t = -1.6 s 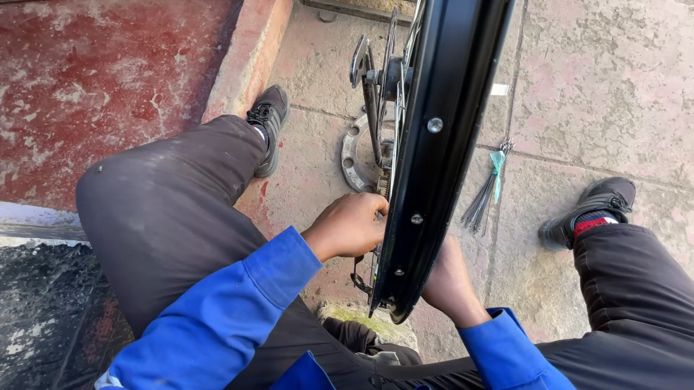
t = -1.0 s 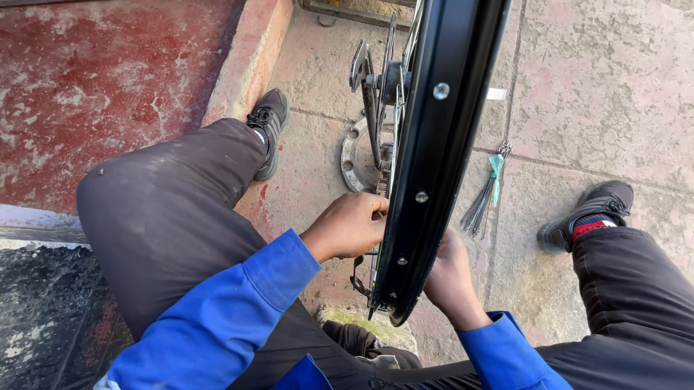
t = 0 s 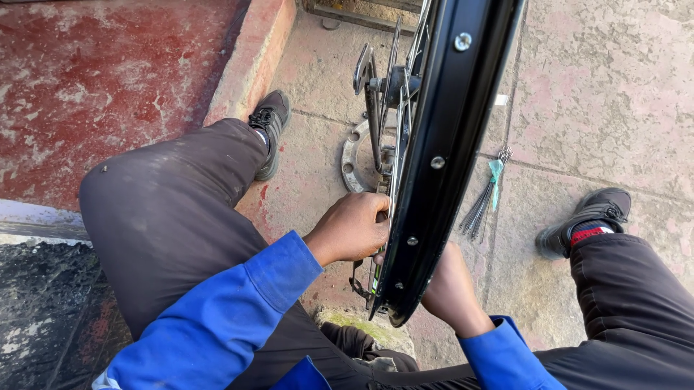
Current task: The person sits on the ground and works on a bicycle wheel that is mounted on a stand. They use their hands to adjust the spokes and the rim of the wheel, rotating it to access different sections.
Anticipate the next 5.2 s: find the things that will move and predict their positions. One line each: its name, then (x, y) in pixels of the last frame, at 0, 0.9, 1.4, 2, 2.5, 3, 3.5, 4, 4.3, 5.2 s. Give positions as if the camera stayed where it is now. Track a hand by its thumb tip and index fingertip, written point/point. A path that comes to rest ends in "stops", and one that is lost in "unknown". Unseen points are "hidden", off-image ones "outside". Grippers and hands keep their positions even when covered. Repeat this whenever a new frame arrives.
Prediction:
black-rimmed spoked bicycle wheel: (434, 141) (435, 143) (443, 142) (448, 140) (450, 141) (448, 140) (445, 138) (443, 143) (439, 146) (434, 148)
left hand: (394, 222)/(379, 233) (396, 219)/(383, 236) (391, 214)/(376, 239) (399, 216)/(384, 236) (395, 221)/(382, 230) (403, 223)/(388, 220) (369, 244)/(388, 218) (388, 221)/(381, 232) stops
right hand: (404, 245)/(417, 255) (400, 236)/(415, 247) (400, 238)/(415, 248) (391, 252)/(406, 261) (385, 252)/(400, 261) (383, 252)/(400, 261) (386, 256)/(403, 266) (382, 246)/(398, 256) (383, 246)/(399, 255) (395, 253)/(412, 264)

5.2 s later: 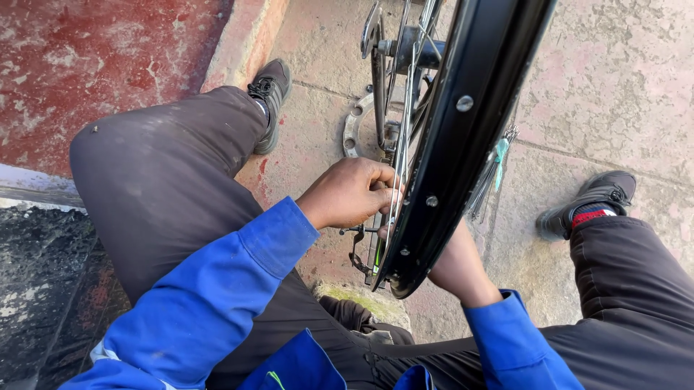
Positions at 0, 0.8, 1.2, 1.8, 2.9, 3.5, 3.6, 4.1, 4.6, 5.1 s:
black-rimmed spoked bicycle wheel: (445, 125) (442, 123) (441, 125) (439, 125) (420, 126) (449, 121) (445, 122) (439, 128) (444, 125) (420, 126)
left hand: (391, 196)/(390, 208) (390, 196)/(389, 209) (387, 197)/(390, 208) (387, 198)/(380, 221) (372, 204)/(370, 218) (388, 194)/(390, 205) (391, 194)/(391, 204) (390, 193)/(388, 205) (398, 194)/(390, 174) (401, 208)/(398, 192)
right hand: (398, 232)/(416, 244) (400, 232)/(418, 244) (399, 233)/(417, 244) (404, 231)/(422, 242) (405, 229)/(416, 240) (396, 236)/(410, 247) (391, 237)/(406, 248) (383, 232)/(399, 239) (380, 240)/(397, 242) (401, 223)/(408, 234)

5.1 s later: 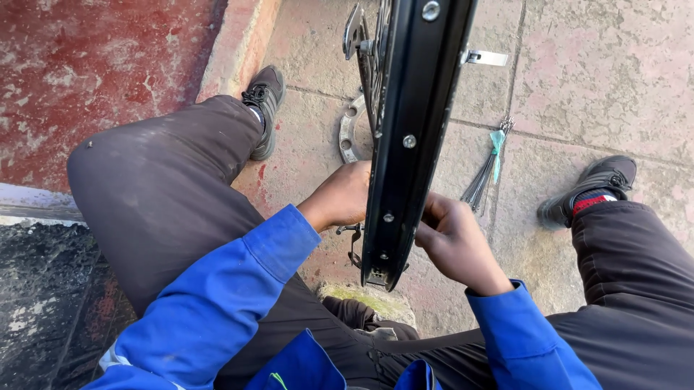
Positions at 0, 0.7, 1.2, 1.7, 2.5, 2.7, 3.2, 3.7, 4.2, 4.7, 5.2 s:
black-rimmed spoked bicycle wheel: (410, 121) (401, 122) (407, 123) (413, 121) (414, 123) (422, 124) (407, 122) (437, 115) (441, 113) (429, 119) (429, 119)
left hand: (397, 204)/(394, 189) (398, 204)/(396, 194) (400, 199)/(397, 188) (406, 195)/(396, 194) (398, 195)/(382, 205) (395, 191)/(381, 209) (403, 199)/(388, 210) (389, 195)/(383, 210) (384, 205)/(382, 214) (396, 204)/(384, 210) (398, 183)/(374, 160)
right hand: (397, 219)/(405, 230) (391, 224)/(397, 227) (386, 224)/(400, 239) (400, 240)/(406, 247) (391, 237)/(399, 248) (391, 234)/(401, 241) (396, 222)/(409, 232) (392, 231)/(410, 242) (396, 218)/(413, 234) (399, 211)/(415, 232) (405, 209)/(418, 235)

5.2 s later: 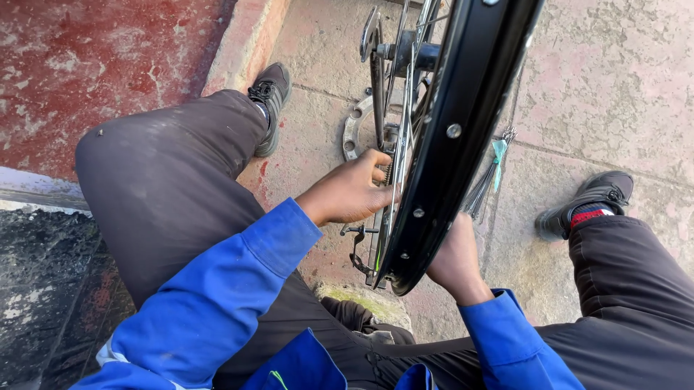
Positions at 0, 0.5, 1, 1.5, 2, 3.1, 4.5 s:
black-rimmed spoked bicycle wheel: (439, 126) (433, 125) (434, 125) (435, 126) (433, 125) (437, 126) (454, 121)
left hand: (407, 188)/(381, 163) (407, 198)/(388, 185) (400, 198)/(387, 184) (401, 198)/(387, 185) (401, 195)/(387, 184) (392, 198)/(387, 183) (417, 186)/(395, 176)
right hand: (411, 214)/(422, 240) (409, 207)/(422, 227) (408, 203)/(421, 220) (414, 200)/(423, 210) (413, 205)/(422, 215) (409, 208)/(418, 217) (406, 217)/(415, 225)

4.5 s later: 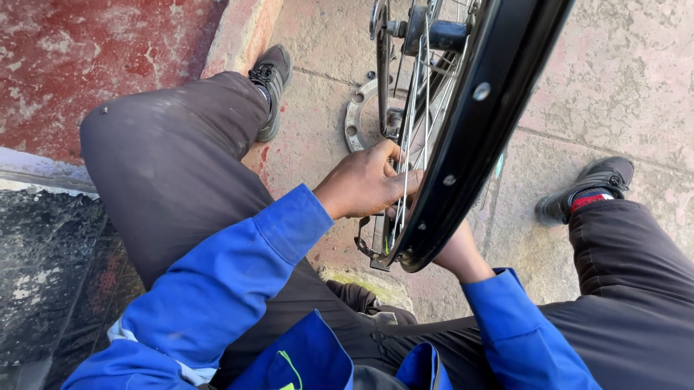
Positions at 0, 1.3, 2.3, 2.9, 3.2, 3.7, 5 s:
black-rimmed spoked bicycle wheel: (458, 110) (485, 110) (491, 113) stops
left hand: (424, 175)/(399, 166) (429, 178)/(404, 171) (424, 175)/(402, 170) (419, 169)/(397, 192) (424, 175)/(395, 198) (423, 177)/(390, 202) (419, 182)/(397, 190)
right hand: (406, 208)/(415, 217) (407, 208)/(417, 215) (396, 220)/(411, 228) (404, 208)/(415, 217) (411, 204)/(418, 215) (420, 198)/(427, 206) (411, 205)/(417, 210)

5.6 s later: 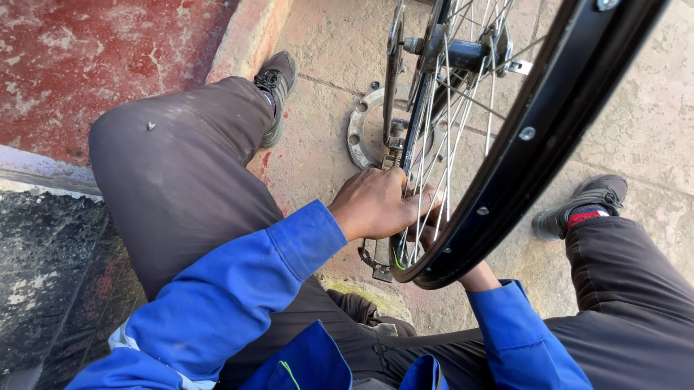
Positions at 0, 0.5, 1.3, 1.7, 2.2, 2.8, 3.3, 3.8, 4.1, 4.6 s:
black-rimmed spoked bicycle wheel: (490, 124) (466, 121) (467, 123) (449, 120) (457, 122) (457, 122) (447, 121) (451, 124) stops
left hand: (431, 190)/(401, 203) (431, 189)/(396, 199) (416, 207)/(409, 201) (412, 185)/(403, 195) (410, 189)/(413, 193) (408, 188)/(415, 191) (404, 186)/(407, 190) (411, 192)/(397, 204) (412, 191)/(394, 204) (409, 198)/(387, 208)

